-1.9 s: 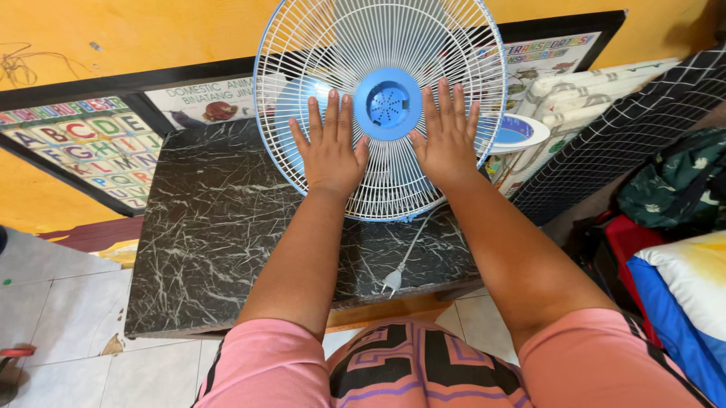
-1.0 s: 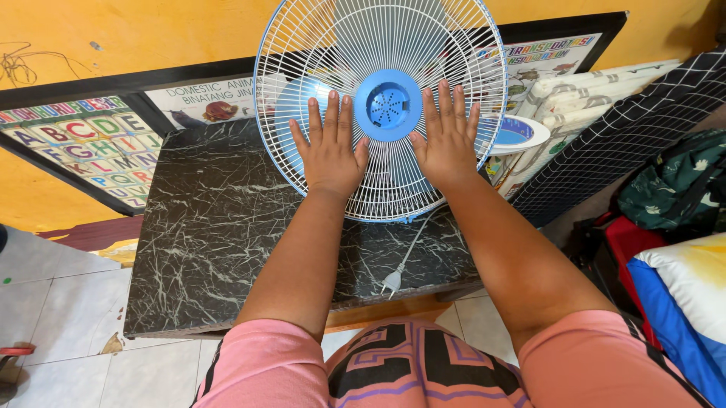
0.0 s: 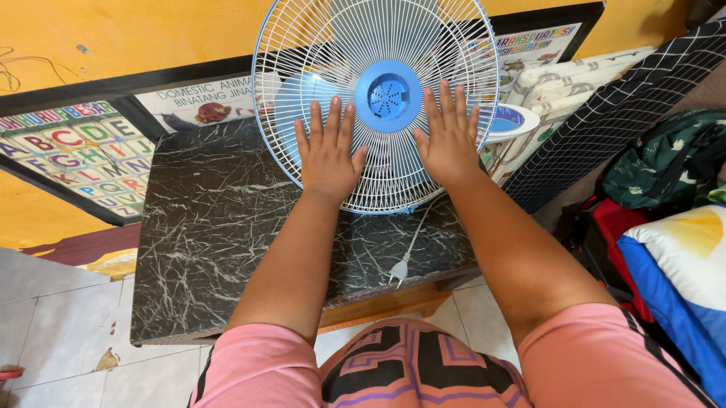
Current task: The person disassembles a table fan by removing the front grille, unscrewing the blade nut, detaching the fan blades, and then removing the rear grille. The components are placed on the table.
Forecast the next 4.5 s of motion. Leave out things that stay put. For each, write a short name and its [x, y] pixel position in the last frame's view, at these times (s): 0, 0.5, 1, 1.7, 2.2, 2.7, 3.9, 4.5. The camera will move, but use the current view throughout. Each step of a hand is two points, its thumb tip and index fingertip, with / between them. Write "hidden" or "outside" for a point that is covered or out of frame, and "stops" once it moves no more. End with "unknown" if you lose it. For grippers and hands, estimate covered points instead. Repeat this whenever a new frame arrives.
white front fan grille with blue hub and rim: [387, 97] [387, 97] [405, 90] [396, 139] [404, 145] [406, 135] stops
table fan with blue blades and white rear grille: [383, 111] [383, 111] [400, 91] [391, 121] [397, 124] [398, 115] [399, 108] [401, 105]
left hand: [365, 148]/[350, 106] [350, 140]/[318, 99] [266, 107]/[237, 108] [237, 162]/[242, 155] [244, 159]/[248, 156] [252, 105]/[246, 96] [254, 56]/[255, 74] [248, 129]/[236, 108]
right hand: [414, 130]/[428, 90] [439, 140]/[450, 106] [490, 93]/[517, 52] [529, 106]/[510, 108] [538, 102]/[527, 100] [522, 35]/[508, 49] [501, 9]/[494, 18] [535, 79]/[525, 65]

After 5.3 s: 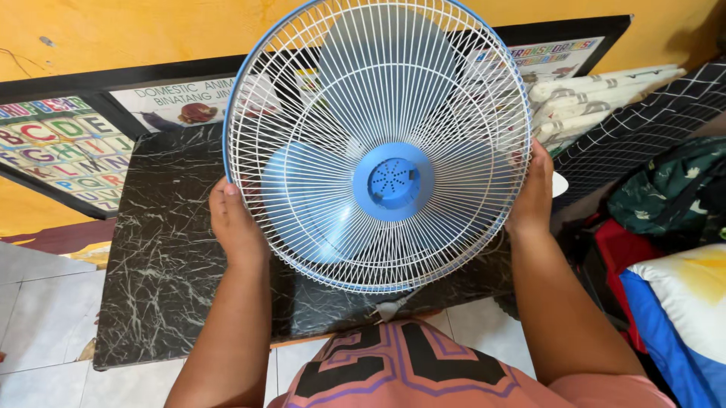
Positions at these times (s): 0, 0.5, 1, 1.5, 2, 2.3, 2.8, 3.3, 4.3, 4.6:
white front fan grille with blue hub and rim: [391, 179] [388, 182] [371, 184] [311, 186] [324, 202] [334, 212] [343, 253] [321, 295] [216, 300] [185, 258]
left hand: [230, 186]/[237, 175] [222, 188]/[232, 173] [204, 184]/[213, 170] [174, 194]/[195, 186] [176, 211]/[200, 205] [179, 212]/[199, 207] [178, 246]/[199, 236] [156, 292]/[171, 294] [32, 366]/[48, 311] [14, 338]/[22, 290]
right hand: [544, 159]/[528, 138] [540, 161]/[530, 133] [521, 166]/[515, 144] [496, 171]/[491, 138] [488, 177]/[482, 151] [488, 195]/[480, 171] [489, 204]/[461, 206] [434, 242]/[419, 241] [365, 233]/[341, 226] [331, 217]/[320, 208]

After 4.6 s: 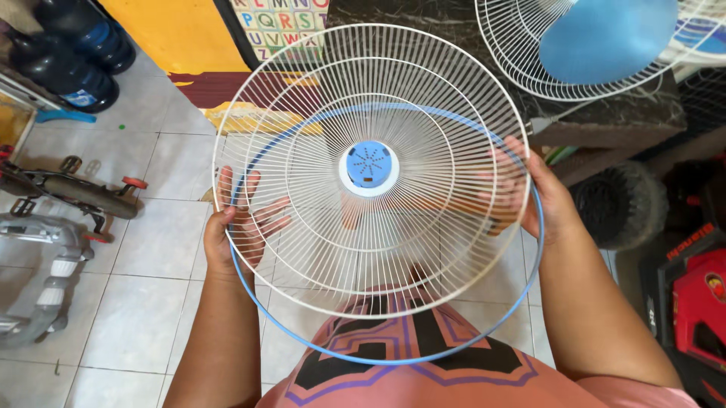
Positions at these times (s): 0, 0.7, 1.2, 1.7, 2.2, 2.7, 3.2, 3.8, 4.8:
white front fan grille with blue hub and rim: [369, 168] [319, 118] [338, 114] [321, 102] [322, 100] [319, 106] [321, 107] [321, 103] [345, 97]
left hand: [233, 209]/[227, 166] [211, 186]/[191, 156] [225, 161]/[208, 129] [201, 136]/[196, 105] [205, 128]/[221, 119] [241, 166]/[215, 118] [235, 177]/[203, 123] [234, 177]/[199, 120] [242, 145]/[215, 106]
right hand: [535, 154]/[506, 140] [479, 145]/[471, 132] [464, 168]/[474, 144] [433, 206]/[454, 177] [396, 209]/[398, 202] [341, 155]/[339, 114] [337, 138]/[325, 82] [331, 126]/[332, 79] [345, 139]/[356, 91]

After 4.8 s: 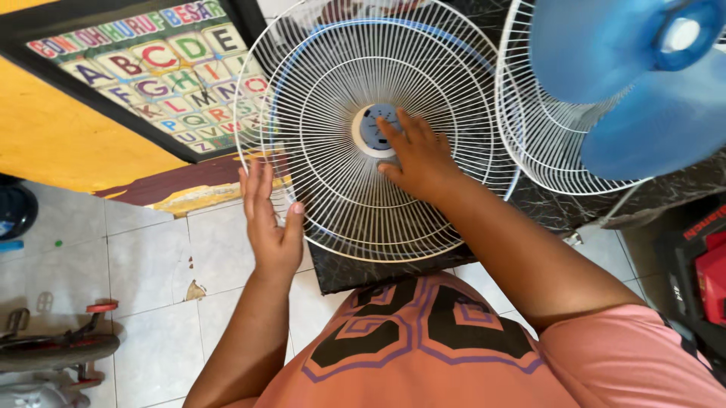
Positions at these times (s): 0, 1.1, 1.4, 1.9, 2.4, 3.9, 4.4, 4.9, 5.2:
white front fan grille with blue hub and rim: [378, 130] [409, 132] stops
small white blade nut: [682, 33] [682, 33] [671, 51] [659, 43] [645, 48] [634, 56] [637, 55] [640, 54] [643, 53]
left hand: [298, 202]/[266, 168] [558, 142]/[535, 116] [558, 104]/[548, 97] [563, 89]/[539, 63] [557, 89]/[541, 62] [551, 99]/[534, 75] [549, 101]/[529, 77] stops
right hand: [383, 171]/[383, 122] [679, 88]/[703, 46] [664, 72]/[683, 38] [639, 64]/[666, 31] [630, 65]/[654, 41] [624, 65]/[649, 60] [637, 64]/[640, 62] [632, 67]/[637, 51] [625, 60]/[657, 45]

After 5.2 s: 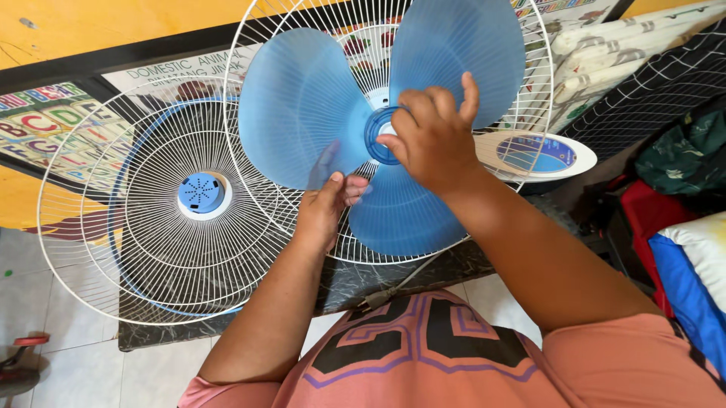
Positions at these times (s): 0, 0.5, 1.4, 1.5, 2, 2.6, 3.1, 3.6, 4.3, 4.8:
left hand: [339, 171]/[336, 147] [337, 173]/[334, 149] [338, 173]/[335, 147] [339, 173]/[335, 147] [338, 173]/[336, 148] [341, 174]/[338, 149] [341, 176]/[343, 152] [344, 177]/[345, 152] [347, 178]/[355, 156] [346, 178]/[355, 157]
right hand: [379, 139]/[402, 127] [393, 151]/[386, 133] [388, 156]/[388, 131] [393, 153]/[396, 125] [396, 155]/[388, 133] [416, 144]/[395, 132] [402, 153]/[388, 132] [390, 154]/[400, 128] [417, 140]/[400, 126] [424, 140]/[401, 127]

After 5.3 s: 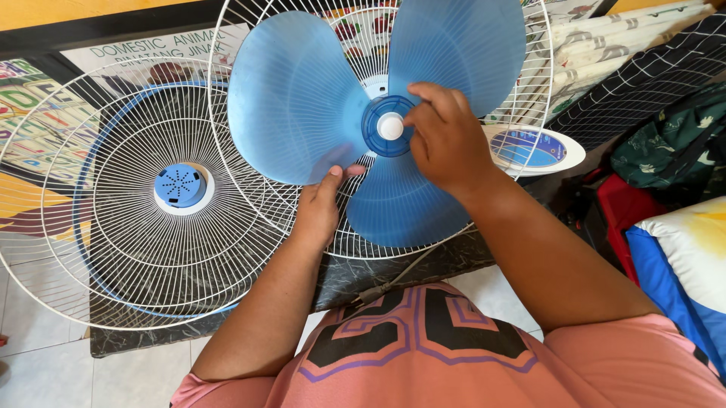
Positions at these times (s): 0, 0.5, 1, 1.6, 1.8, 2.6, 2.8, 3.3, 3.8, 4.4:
table fan with blue blades and white rear grille: [389, 125] [389, 125] [389, 125] [389, 125] [389, 125] [389, 125] [389, 125] [389, 125] [389, 125] [354, 126]
small white blade nut: [390, 126] [391, 125] [434, 118] [404, 165] [353, 190] [263, 240] [267, 240] [272, 234] hidden hidden
left hand: [336, 166]/[348, 151] [341, 166]/[355, 160] [343, 164]/[357, 158] [334, 183]/[345, 170] [311, 203]/[315, 185] [221, 278]/[210, 256] [214, 282]/[221, 261] [220, 288]/[228, 270] [292, 265]/[290, 241] [352, 136]/[317, 97]
right hand: [417, 126]/[407, 117] [393, 144]/[392, 115] [425, 125]/[447, 108] [399, 179]/[409, 151] [352, 205]/[348, 174] [267, 253]/[266, 233] [268, 250]/[274, 235] [273, 244]/[283, 238] [339, 214]/[342, 206] [384, 132]/[395, 106]

